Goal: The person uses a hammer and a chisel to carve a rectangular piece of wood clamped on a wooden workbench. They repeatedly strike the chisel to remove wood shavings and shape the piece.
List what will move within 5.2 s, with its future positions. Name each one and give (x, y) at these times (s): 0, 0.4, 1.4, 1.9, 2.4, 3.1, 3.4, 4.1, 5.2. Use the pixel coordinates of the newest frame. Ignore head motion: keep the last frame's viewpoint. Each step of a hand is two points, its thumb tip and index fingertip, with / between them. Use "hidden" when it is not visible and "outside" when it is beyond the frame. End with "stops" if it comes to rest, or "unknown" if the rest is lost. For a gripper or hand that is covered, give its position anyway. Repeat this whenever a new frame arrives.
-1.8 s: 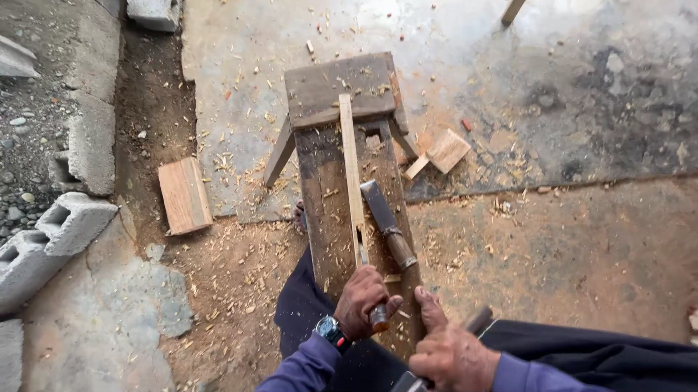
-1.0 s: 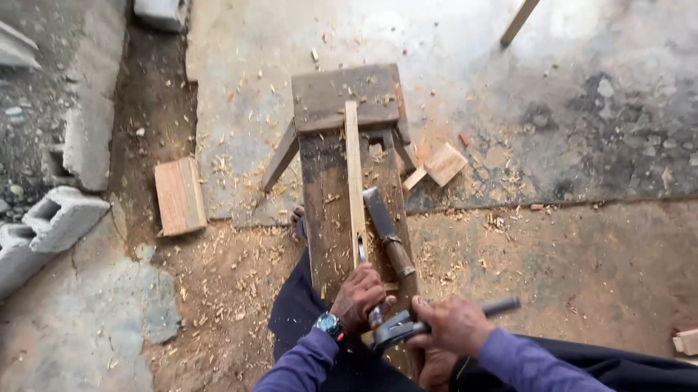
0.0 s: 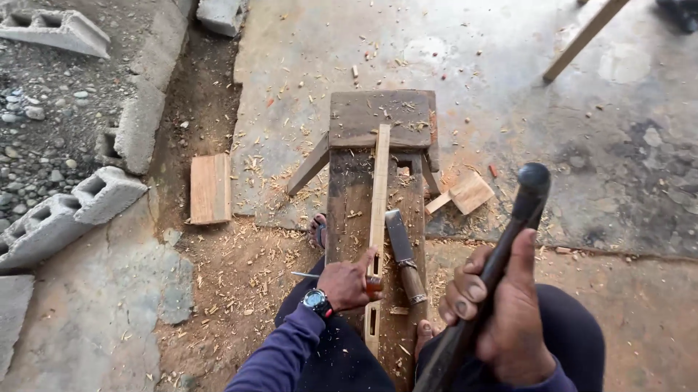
claw hammer with dark handle: (491, 272) (480, 250) (544, 284) (517, 285) (499, 286) (453, 257) (473, 195) (476, 181) (429, 265)
narrow chisel with brown handle: (344, 280) (349, 299) (419, 273) (419, 267) (406, 262) (387, 265) (391, 283) (338, 235) (363, 273)
left hand: (383, 297)/(370, 250) (386, 307)/(375, 264) (455, 285)/(437, 277) (455, 272)/(436, 271) (427, 268)/(416, 254) (420, 275)/(398, 269) (418, 271)/(395, 278) (367, 219)/(354, 232) (387, 254)/(376, 258)
right hand: (539, 238)/(480, 268) (513, 224)/(463, 257) (573, 283)/(505, 302) unknown

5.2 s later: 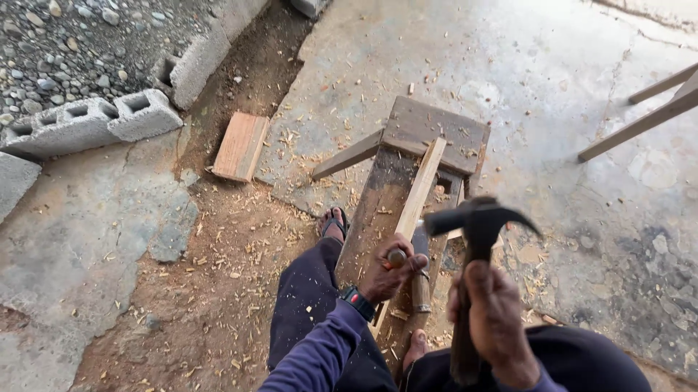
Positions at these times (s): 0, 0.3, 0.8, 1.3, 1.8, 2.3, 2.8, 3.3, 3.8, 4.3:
claw hammer with dark handle: (474, 278) (422, 292) (420, 305) (567, 236) (548, 228) (549, 232) (540, 228) (528, 223) (481, 252) (502, 199)
narrow chisel with brown handle: (394, 267) (394, 270) (393, 277) (414, 211) (416, 225) (408, 229) (408, 228) (409, 218) (408, 227) (417, 224)
left hand: (425, 257)/(411, 258) (423, 268)/(423, 251) (422, 269)/(419, 266) (444, 204)/(427, 212) (456, 228)/(437, 217) (435, 214)/(423, 220) (440, 223)/(420, 227) (442, 215)/(420, 218) (442, 220)/(430, 219) (446, 215)/(432, 217)
right hand: (487, 268)/(461, 281) (423, 289)/(414, 308) (424, 290)/(411, 314) (613, 226)/(535, 242) (590, 214)/(521, 234) (594, 222)/(520, 238) (583, 218)/(514, 237) (562, 218)/(502, 237) (467, 238)/(468, 248) (484, 185)/(483, 202)

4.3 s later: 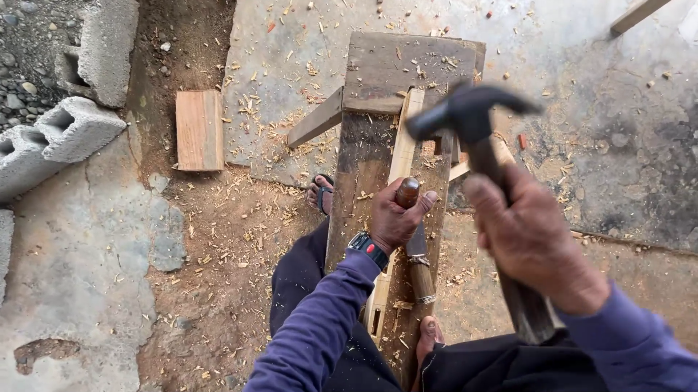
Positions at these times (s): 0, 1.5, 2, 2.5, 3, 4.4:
claw hammer with dark handle: (497, 196) (529, 119) (446, 325) (480, 389) (461, 330) (600, 151)
narrow chisel with brown handle: (400, 210) (393, 210) (388, 209) (384, 242) (406, 209) (407, 212)
left hand: (434, 195)/(419, 196) (419, 195)/(410, 200) (414, 198)/(404, 203) (419, 235)/(405, 241) (442, 199)/(422, 208) (435, 198)/(422, 206)
right hand: (468, 184)/(473, 197) (505, 90)/(501, 124) (434, 315)/(427, 324) outside/(464, 387) (449, 365)/(448, 346) (564, 166)/(566, 154)

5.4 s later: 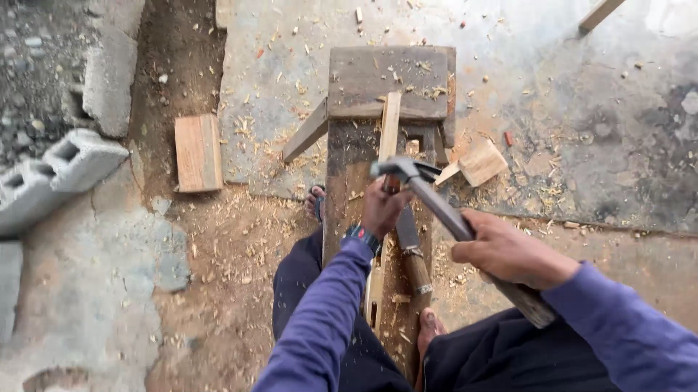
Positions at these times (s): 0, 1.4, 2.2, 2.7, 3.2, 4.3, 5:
claw hammer with dark handle: (464, 232) (511, 198) (541, 143) (515, 106) (449, 191) hidden (507, 233)
narrow chisel with brown handle: (386, 199) (376, 194) (386, 203) (385, 199) (385, 194) (388, 190) (381, 258)
left hand: (411, 178)/(405, 185) (409, 175)/(394, 192) (417, 190)/(402, 199) (412, 185)/(400, 194) (410, 184)/(398, 192) (412, 181)/(400, 192) (410, 242)/(390, 250)
right hand: (450, 246)/(466, 240) (486, 267)/(490, 246) (496, 209)/(514, 189) (492, 164)/(503, 144) (443, 231)/(462, 218) (544, 112)/(552, 101) (496, 279)/(505, 257)

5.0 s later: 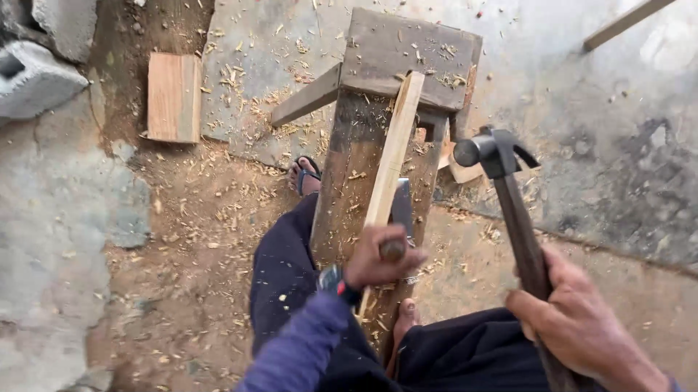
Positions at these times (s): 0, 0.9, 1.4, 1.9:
claw hammer with dark handle: (526, 250) (553, 127) (504, 247) (578, 216)
narrow chisel with brown handle: (387, 255) (394, 190) (381, 236) (378, 252)
left hand: (421, 243)/(397, 247) (424, 188)/(410, 198) (412, 233)/(396, 241) (414, 247)/(392, 255)
right hand: (508, 294)/(519, 273) (524, 178)/(536, 168) (482, 294)/(487, 274) (534, 298)/(530, 271)

